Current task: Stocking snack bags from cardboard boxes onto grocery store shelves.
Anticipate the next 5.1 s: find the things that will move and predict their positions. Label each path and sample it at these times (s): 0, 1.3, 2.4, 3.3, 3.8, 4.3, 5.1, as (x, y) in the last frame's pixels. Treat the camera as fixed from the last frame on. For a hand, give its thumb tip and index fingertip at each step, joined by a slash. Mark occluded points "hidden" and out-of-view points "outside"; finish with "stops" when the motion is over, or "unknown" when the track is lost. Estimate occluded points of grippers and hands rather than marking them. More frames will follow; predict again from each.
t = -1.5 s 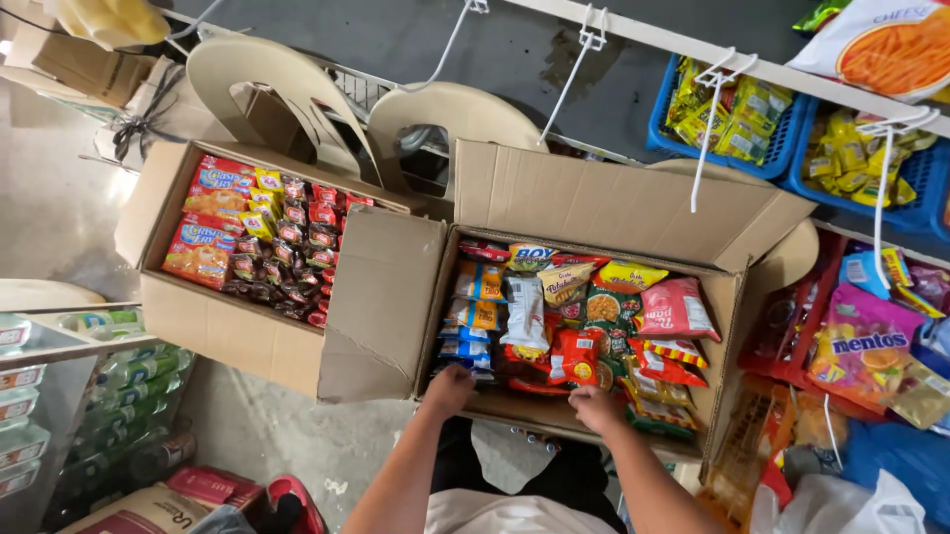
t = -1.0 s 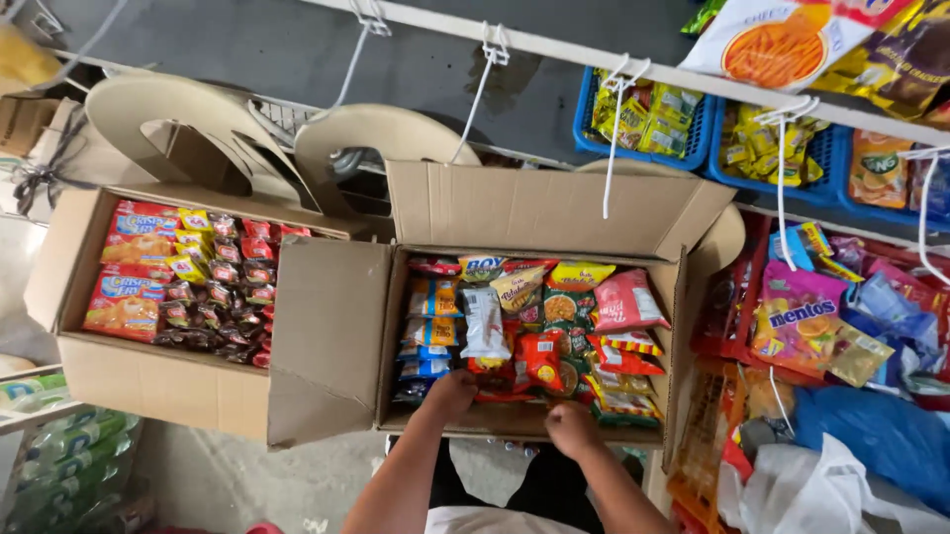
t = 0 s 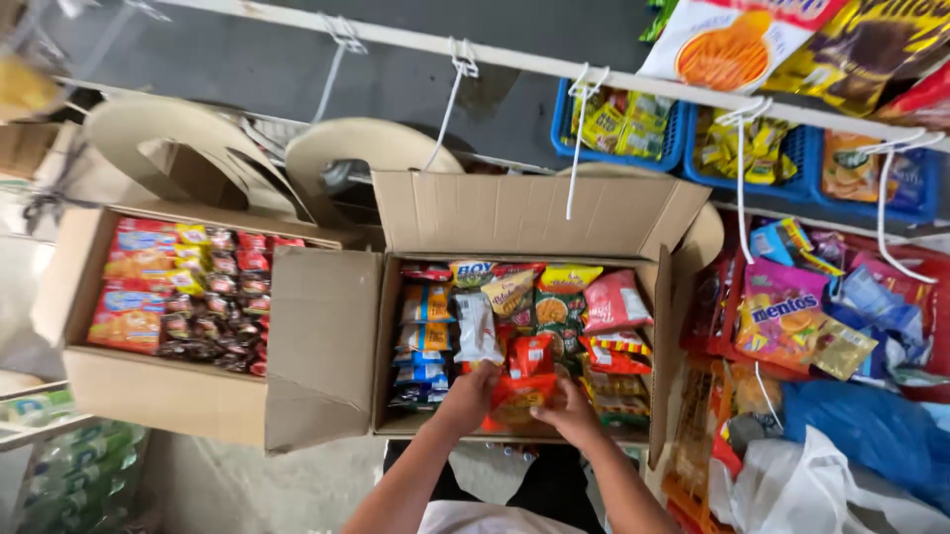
red-orange Spicy Seafood Curls bag: (522, 403) (578, 374) (578, 394) (826, 28) (820, 97) (596, 323) (544, 364)
red and white Rinbee cheese sticks bag: (730, 40) (730, 40) (730, 40) outside hidden hidden hidden
left hand: (492, 380)/(496, 373) (550, 402)/(539, 362) (538, 379)/(556, 348) (736, 48)/outside (733, 142)/(725, 77) (587, 351)/(565, 307) (523, 398)/(510, 354)
right hand: (537, 414)/(552, 384) (619, 344)/(584, 337) (585, 434)/(573, 364) (817, 64)/outside (791, 153)/(886, 92) (615, 359)/(651, 290) (544, 370)/(559, 325)

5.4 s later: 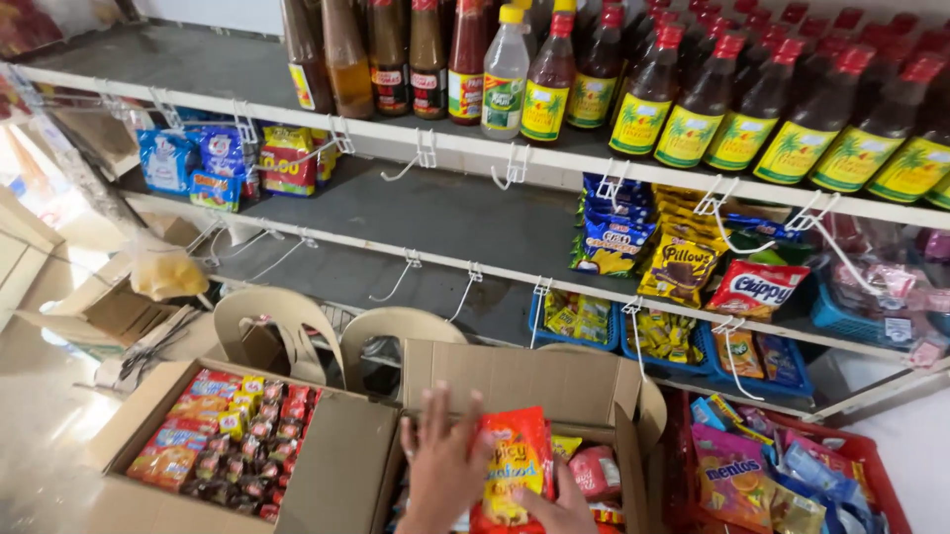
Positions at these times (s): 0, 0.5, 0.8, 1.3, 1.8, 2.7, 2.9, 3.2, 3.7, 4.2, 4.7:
red-orange Spicy Seafood Curls bag: (512, 469) (509, 471) (504, 467) (508, 478) (508, 482) (486, 476) (496, 485) (494, 491) (446, 504) outside outside
left hand: (488, 441)/(473, 398) (505, 460)/(500, 440) (478, 444)/(490, 439) (491, 463)/(505, 464) (490, 465)/(498, 462) (482, 476)/(479, 456) (490, 485)/(483, 456) (464, 481)/(474, 464) (416, 474)/(440, 468) outside/(407, 501) outside
right hand: (515, 489)/(525, 446) (522, 487)/(528, 461) (518, 485)/(525, 467) (522, 490)/(527, 470) (542, 491)/(528, 476) (578, 467)/(578, 453) (560, 473)/(546, 465) (534, 466)/(530, 460) (488, 488)/(497, 480) outside outside

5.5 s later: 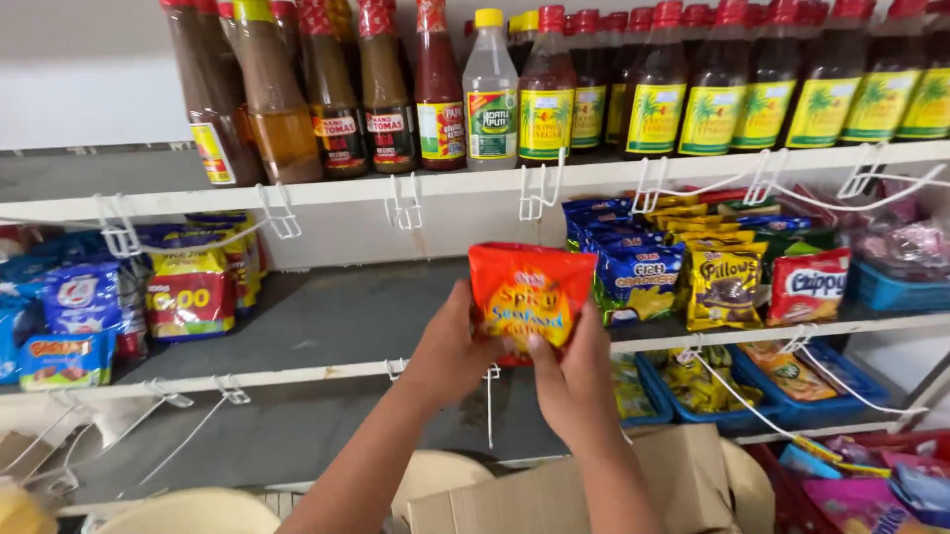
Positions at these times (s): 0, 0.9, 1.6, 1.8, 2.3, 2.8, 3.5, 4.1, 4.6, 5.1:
red-orange Spicy Seafood Curls bag: (528, 303) (522, 238) (520, 232) (517, 231) (516, 229) (516, 229) (549, 210) stops
left hand: (508, 343)/(489, 301) (501, 270)/(490, 251) (497, 250)/(487, 233) (492, 248)/(489, 235) (498, 258)/(490, 232) (489, 272)/(475, 237) outside/(435, 532) outside outside outside
right hand: (538, 337)/(576, 293) (524, 252)/(550, 245) (507, 275)/(532, 234) (507, 279)/(527, 242) (503, 275)/(520, 238) (506, 276)/(522, 238) (496, 293)/(506, 287) outside outside outside

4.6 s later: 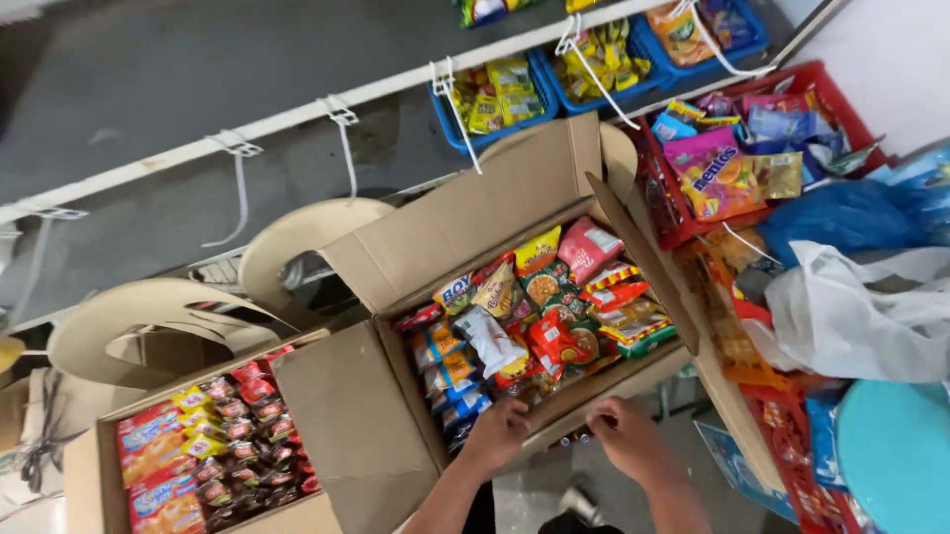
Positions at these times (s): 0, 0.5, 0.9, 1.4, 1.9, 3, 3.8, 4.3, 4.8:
red-orange Spicy Seafood Curls bag: (552, 343) (542, 346) (570, 350) (582, 335) (570, 327) (581, 304) (589, 335) (599, 341) (566, 314)
red-orange Spicy Seafood Curls bag: (512, 372) (512, 372) (517, 372) (506, 343) (528, 378) (548, 405) (553, 419) (548, 395) (513, 368)
left hand: (519, 429)/(522, 412) (506, 402)/(510, 383) (507, 386)/(508, 380) (498, 376)/(493, 348) (531, 417)/(523, 389) (536, 444)/(501, 366) (557, 439)/(526, 381) (538, 450)/(502, 365) (500, 421)/(475, 370)
right hand: (590, 419)/(595, 413) (552, 374)/(553, 369) (566, 371)/(565, 351) (598, 356)/(611, 329) (567, 385)/(590, 351) (563, 391)/(573, 323) (581, 418)/(587, 343) (592, 382)/(595, 353) (568, 393)/(578, 366)

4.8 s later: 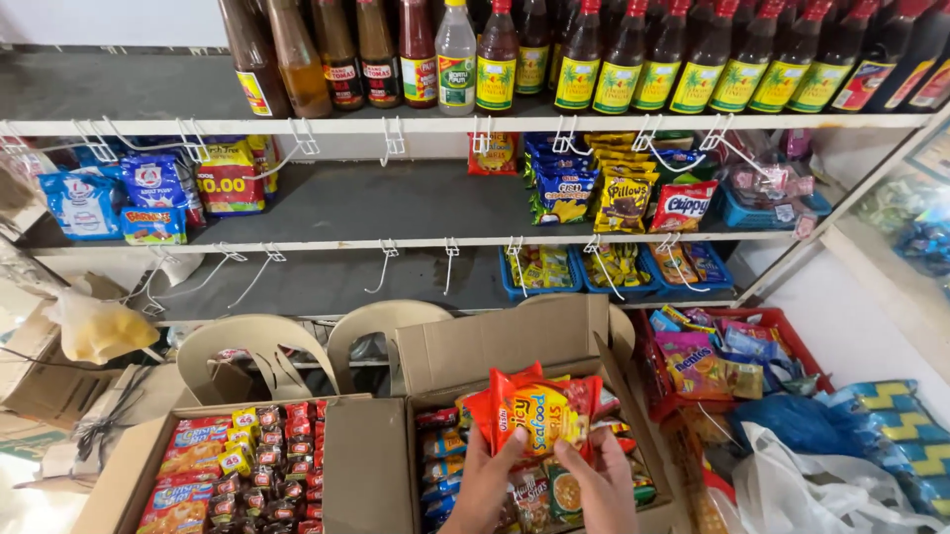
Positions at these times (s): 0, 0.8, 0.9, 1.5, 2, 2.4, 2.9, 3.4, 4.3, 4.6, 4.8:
red-orange Spicy Seafood Curls bag: (579, 400) (544, 405) (538, 405) (512, 408) (512, 333) (485, 205) (473, 170) (478, 147) stops
red-orange Spicy Seafood Curls bag: (536, 417) (534, 439) (536, 445) (563, 442) (527, 375) (490, 238) (480, 197) (485, 159) stops
left hand: (523, 431)/(511, 405) (516, 428)/(507, 402) (505, 423)/(507, 403) (524, 441)/(509, 407) (529, 389)/(491, 327) (484, 244)/(466, 218) (478, 201)/(465, 180) (480, 176)/(472, 156) (484, 182)/(465, 157) (483, 181)/(460, 157) (480, 181)/(452, 159)
right hand: (571, 441)/(582, 430) (550, 451)/(568, 399) (562, 441)/(578, 405) (557, 452)/(575, 419) (534, 392)/(550, 344) (494, 254)/(512, 228) (482, 204)/(504, 186) (484, 163)/(503, 152) (483, 167)/(508, 155) stops

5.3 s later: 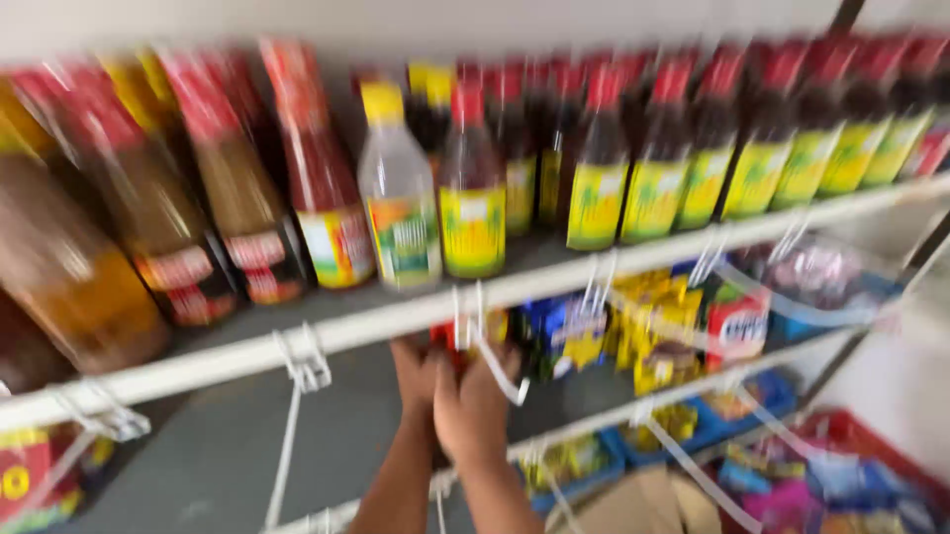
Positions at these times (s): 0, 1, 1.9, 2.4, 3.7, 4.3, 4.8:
red-orange Spicy Seafood Curls bag: (472, 332) (488, 294) (488, 294) (488, 294) (488, 294) (488, 294) hidden
blue Oishi Fish Crackers bag: (578, 338) (578, 338) outside outside (583, 316) (583, 316) hidden
left hand: (440, 340)/(409, 314) outside outside outside/(653, 524) (564, 365)/(536, 315) outside outside
right hand: (446, 356)/(475, 325) outside outside outside/(709, 527) (604, 393)/(628, 351) outside outside

